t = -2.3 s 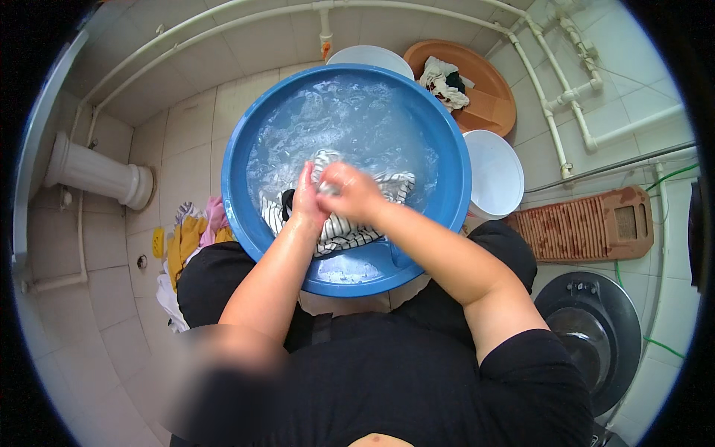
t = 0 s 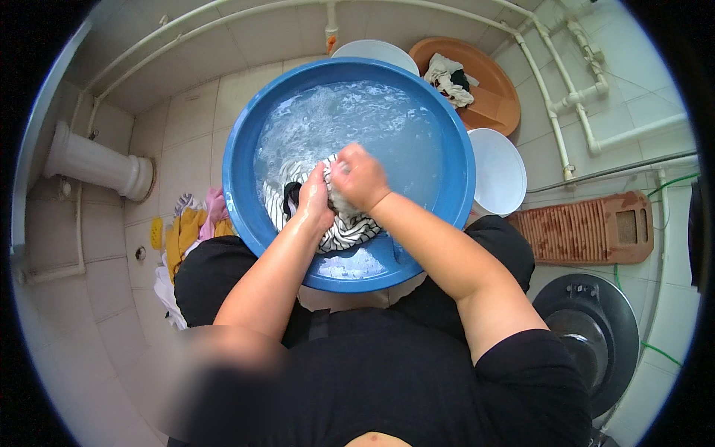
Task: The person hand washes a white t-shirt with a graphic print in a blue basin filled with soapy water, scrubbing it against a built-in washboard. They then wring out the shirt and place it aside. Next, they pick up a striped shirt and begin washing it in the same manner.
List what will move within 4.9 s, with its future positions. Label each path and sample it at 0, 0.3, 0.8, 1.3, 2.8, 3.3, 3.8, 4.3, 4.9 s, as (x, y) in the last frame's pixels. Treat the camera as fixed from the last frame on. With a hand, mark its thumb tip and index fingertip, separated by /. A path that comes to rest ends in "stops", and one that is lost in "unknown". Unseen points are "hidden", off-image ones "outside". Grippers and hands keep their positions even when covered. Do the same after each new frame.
black and white striped shirt: (333, 210) (338, 190) (350, 196) (337, 192) (338, 204) (349, 192) (343, 208) (341, 204) (349, 194)
left hand: (315, 164)/(334, 164) (277, 138)/(297, 127) (317, 159)/(327, 153) (314, 156)/(333, 157) (334, 161)/(352, 163) (315, 158)/(339, 155) (305, 154)/(321, 152) (322, 159)/(342, 161) (317, 160)/(337, 156)
right hand: (330, 169)/(339, 165) (367, 159)/(360, 168) (391, 177)/(400, 162) (309, 246)/(303, 232) (338, 164)/(347, 164) (390, 141)/(404, 130) (332, 187)/(331, 161) (333, 170)/(342, 163) (382, 155)/(397, 153)

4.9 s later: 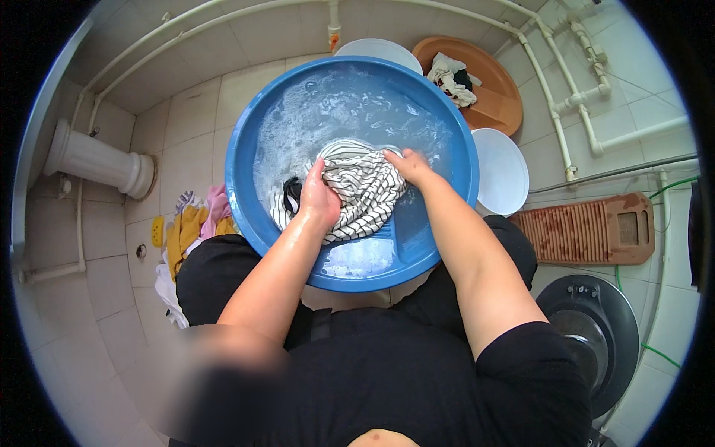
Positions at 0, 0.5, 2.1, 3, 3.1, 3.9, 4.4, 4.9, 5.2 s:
black and white striped shirt: (352, 192) (351, 185) (344, 185) (320, 202) (345, 199) (329, 206) (350, 195) (341, 191) (321, 177)
left hand: (321, 158)/(341, 155) (308, 158)/(331, 173) (321, 167)/(327, 153) (324, 157)/(341, 161) (338, 151)/(349, 155) (325, 160)/(340, 161) (343, 150)/(357, 156) (314, 152)/(316, 151) (308, 158)/(332, 156)
right hand: (385, 154)/(400, 152) (301, 221)/(307, 207) (374, 165)/(388, 153) (320, 185)/(326, 169) (362, 148)/(376, 139) (322, 184)/(328, 168) (376, 137)/(390, 135) (358, 145)/(358, 145) (305, 219)/(308, 203)

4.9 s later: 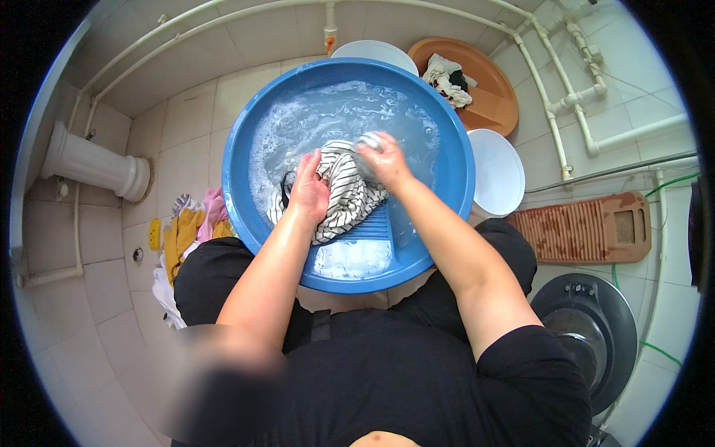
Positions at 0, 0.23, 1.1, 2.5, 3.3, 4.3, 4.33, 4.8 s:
black and white striped shirt: (341, 192) (321, 179) (349, 189) (347, 177) (334, 165) (319, 173) (319, 173) (316, 167)
left hand: (314, 153)/(316, 152) (308, 159)/(332, 158) (308, 150)/(331, 151) (292, 138)/(290, 129) (361, 172)/(364, 185) (330, 170)/(348, 171) (331, 167)/(348, 166) (328, 162)/(336, 161)
right hand: (358, 147)/(358, 147) (305, 221)/(309, 205) (388, 149)/(401, 152) (402, 135)/(407, 144) (398, 165)/(418, 165) (353, 163)/(362, 173) (364, 157)/(373, 167) (372, 160)/(382, 155)

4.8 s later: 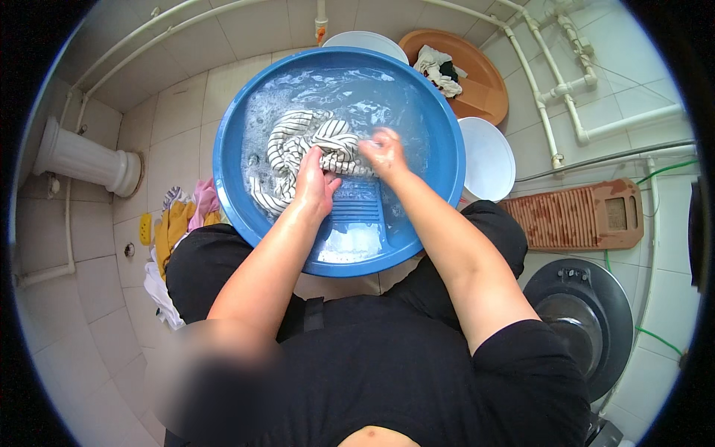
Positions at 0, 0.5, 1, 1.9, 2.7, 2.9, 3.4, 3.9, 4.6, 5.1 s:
black and white striped shirt: (304, 154) (308, 155) (312, 154) (326, 142) (326, 144) (326, 150) (324, 141) (331, 148) (343, 162) (349, 181)
left hand: (316, 148)/(324, 148) (333, 149)/(348, 153) (366, 162)/(352, 147) (340, 174)/(343, 173) (323, 153)/(332, 164) (339, 141)/(355, 162) (284, 134)/(302, 131) (325, 159)/(341, 155) (365, 168)/(361, 175) (327, 193)/(311, 201)
right hand: (360, 146)/(370, 142) (332, 161)/(339, 160) (383, 128)/(392, 134) (383, 163)/(375, 151) (315, 181)/(328, 188) (340, 142)/(350, 153) (353, 145)/(348, 120) (321, 164)/(333, 160) (360, 157)/(370, 124) (386, 139)/(400, 137)

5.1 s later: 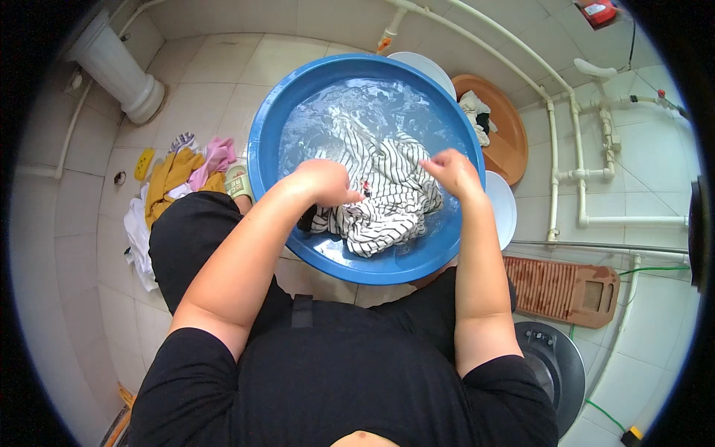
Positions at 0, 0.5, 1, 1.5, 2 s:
black and white striped shirt: (378, 192) (377, 193) (374, 196) (395, 200) (385, 207)
left hand: (356, 196)/(337, 197) (350, 192)/(331, 183) (357, 162)/(347, 157) (355, 146)/(370, 167) (348, 149)/(355, 151)
right hand: (424, 167)/(434, 169) (413, 184)/(417, 177) (392, 165)/(405, 156) (332, 207)/(345, 204) (352, 154)/(359, 160)

